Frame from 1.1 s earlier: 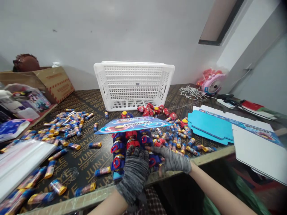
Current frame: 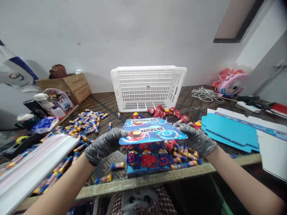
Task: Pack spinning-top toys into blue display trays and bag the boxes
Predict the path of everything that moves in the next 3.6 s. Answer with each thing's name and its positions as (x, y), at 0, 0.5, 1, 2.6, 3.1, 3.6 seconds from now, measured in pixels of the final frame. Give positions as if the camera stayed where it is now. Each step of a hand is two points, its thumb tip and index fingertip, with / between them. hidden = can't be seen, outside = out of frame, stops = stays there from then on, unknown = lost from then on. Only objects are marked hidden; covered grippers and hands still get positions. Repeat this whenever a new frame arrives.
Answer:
blue spinning-top display box: (148, 146) (147, 146) (147, 147) hidden hidden (119, 141)
left hand: (130, 134)/(130, 139) (131, 141)/(132, 136) (129, 148)/(129, 147) unknown
right hand: (176, 130)/(176, 130) (164, 139)/(165, 133) (164, 145)/(166, 146) unknown

